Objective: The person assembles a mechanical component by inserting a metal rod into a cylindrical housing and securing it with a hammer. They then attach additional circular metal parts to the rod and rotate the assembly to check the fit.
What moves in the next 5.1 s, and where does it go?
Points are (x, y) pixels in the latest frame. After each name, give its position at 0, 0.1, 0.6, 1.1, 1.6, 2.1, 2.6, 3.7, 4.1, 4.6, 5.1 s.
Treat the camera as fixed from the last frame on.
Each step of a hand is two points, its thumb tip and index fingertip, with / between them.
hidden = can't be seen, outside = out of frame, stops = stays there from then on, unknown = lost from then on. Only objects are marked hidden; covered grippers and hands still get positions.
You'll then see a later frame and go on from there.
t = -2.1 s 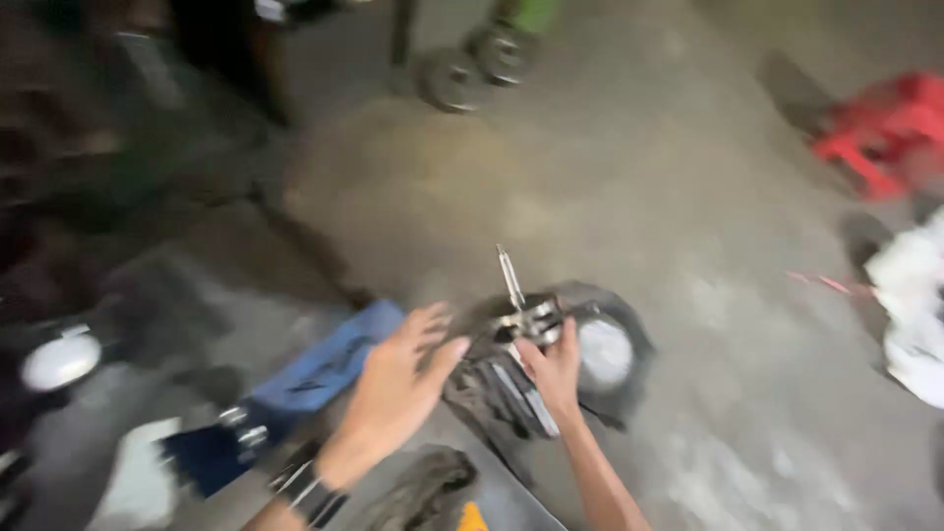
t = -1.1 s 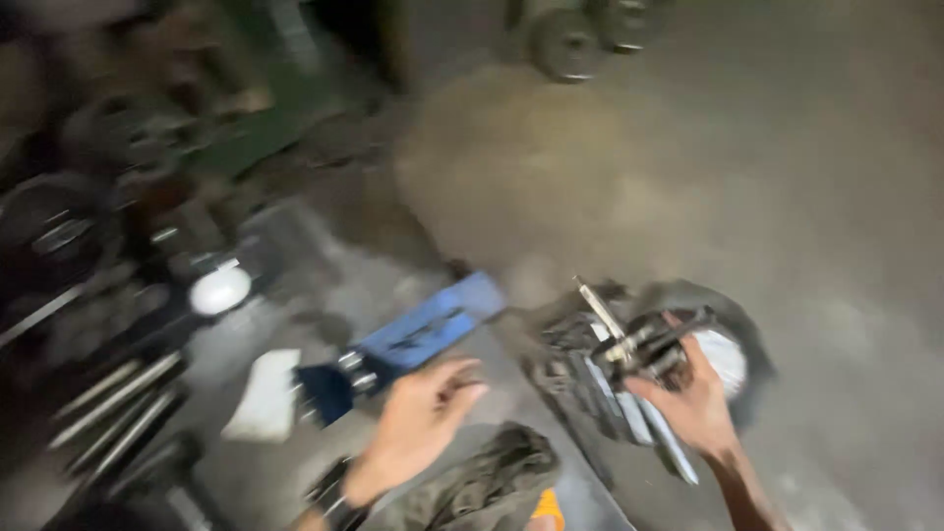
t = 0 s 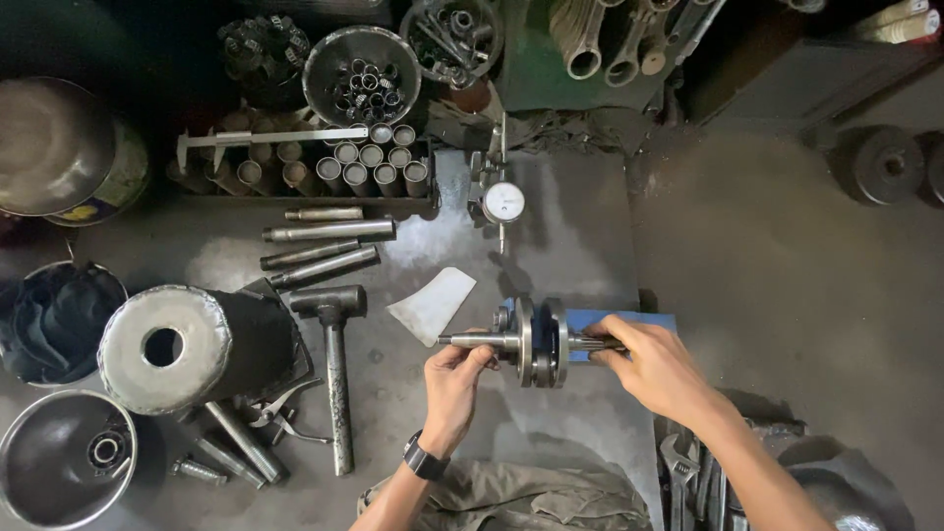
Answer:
steel crankshaft with connecting rod: (540, 342) (538, 341) (533, 336) (529, 339) (530, 338) (531, 337) (530, 337) (529, 338) (531, 389) (539, 426) (565, 366)
left hand: (488, 348)/(491, 333) (486, 347)/(490, 333) (482, 343)/(485, 330) (503, 352)/(492, 319) (505, 354)/(494, 322) (504, 354)/(493, 322) (504, 352)/(493, 321) (479, 342)/(477, 322) (449, 337)/(482, 327) (467, 315)/(509, 337) (489, 323)/(497, 311)
right hand: (596, 352)/(597, 333) (593, 353)/(592, 336) (584, 348)/(582, 329) (591, 329)/(582, 350) (583, 351)/(579, 335) (582, 346)/(579, 339) (590, 329)/(580, 343) (587, 345)/(581, 342) (624, 421)/(610, 411) (664, 401)/(625, 345) (612, 375)/(604, 348)

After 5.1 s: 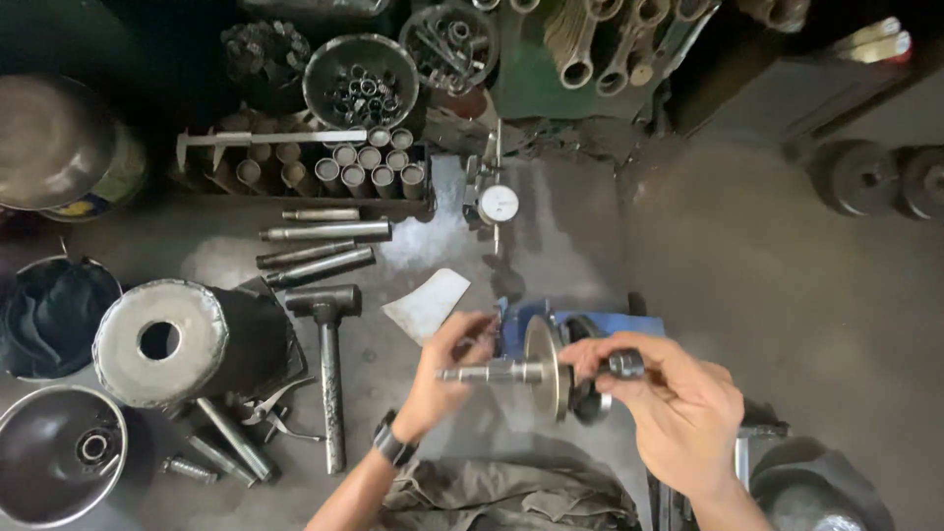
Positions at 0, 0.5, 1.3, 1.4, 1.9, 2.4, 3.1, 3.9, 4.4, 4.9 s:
steel crankshaft with connecting rod: (561, 370) (537, 337) (528, 336) stops
left hand: (486, 330)/(494, 319) (479, 343)/(485, 328) (482, 346)/(480, 324) (493, 354)/(485, 324) stops
right hand: (606, 379)/(598, 352) (566, 330)/(562, 312) (576, 395)/(555, 337) (609, 317)/(601, 300) (583, 336)/(578, 350) (590, 335)/(578, 348) (595, 332)/(583, 353) (593, 332)/(579, 348) (587, 343)/(579, 349) (591, 337)/(578, 336)

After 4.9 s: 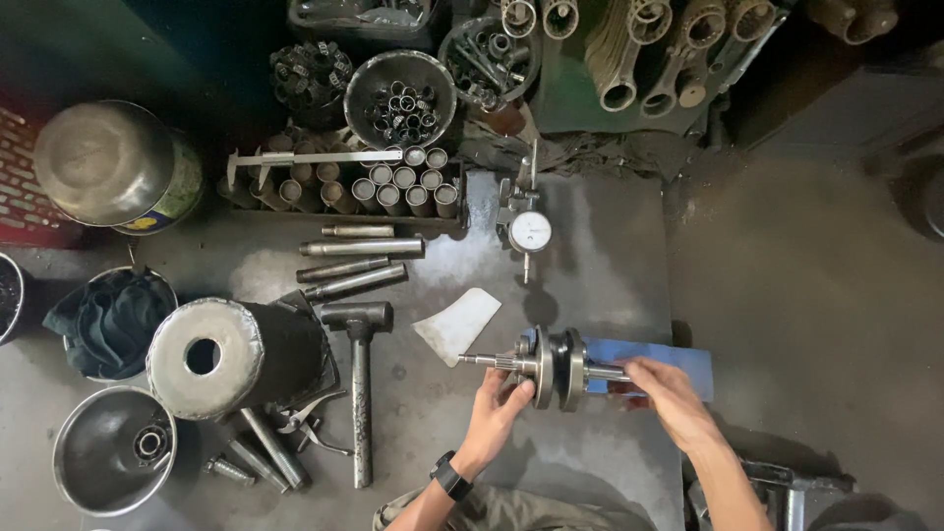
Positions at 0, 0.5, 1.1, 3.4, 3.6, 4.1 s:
steel crankshaft with connecting rod: (558, 367) (555, 366) (603, 428) outside (202, 462) (197, 459)
small metal-handled hammer: (270, 445) (270, 445) hidden (290, 416) (237, 402) (162, 436)
left hand: (528, 385)/(521, 350) (526, 384)/(521, 353) (513, 401)/(515, 391) outside (162, 491)/(182, 500) (162, 481)/(184, 488)
right hand: (629, 369)/(615, 365) (618, 373)/(611, 363) (647, 395)/(629, 339) (250, 492)/(248, 466) (219, 437)/(223, 370) (155, 479)/(136, 420)

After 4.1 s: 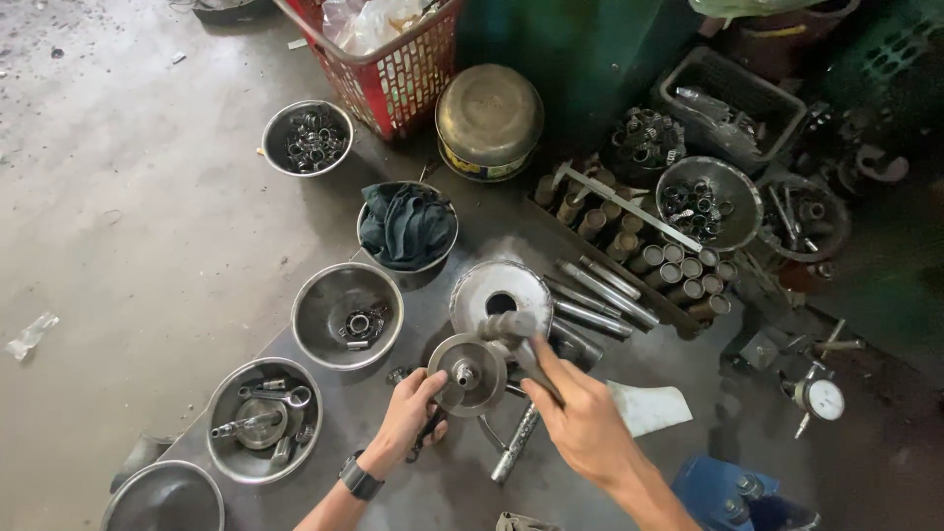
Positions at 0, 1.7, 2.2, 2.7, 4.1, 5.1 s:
steel crankshaft with connecting rod: (466, 375) outside outside outside (755, 526) (762, 528)
small metal-handled hammer: (531, 361) hidden (435, 438) stops
left hand: (439, 373)/(441, 388) outside outside (746, 517)/(751, 504) (741, 524)/(729, 489) (745, 525)/(732, 491)
right hand: (526, 393)/(532, 340) outside outside outside outside outside

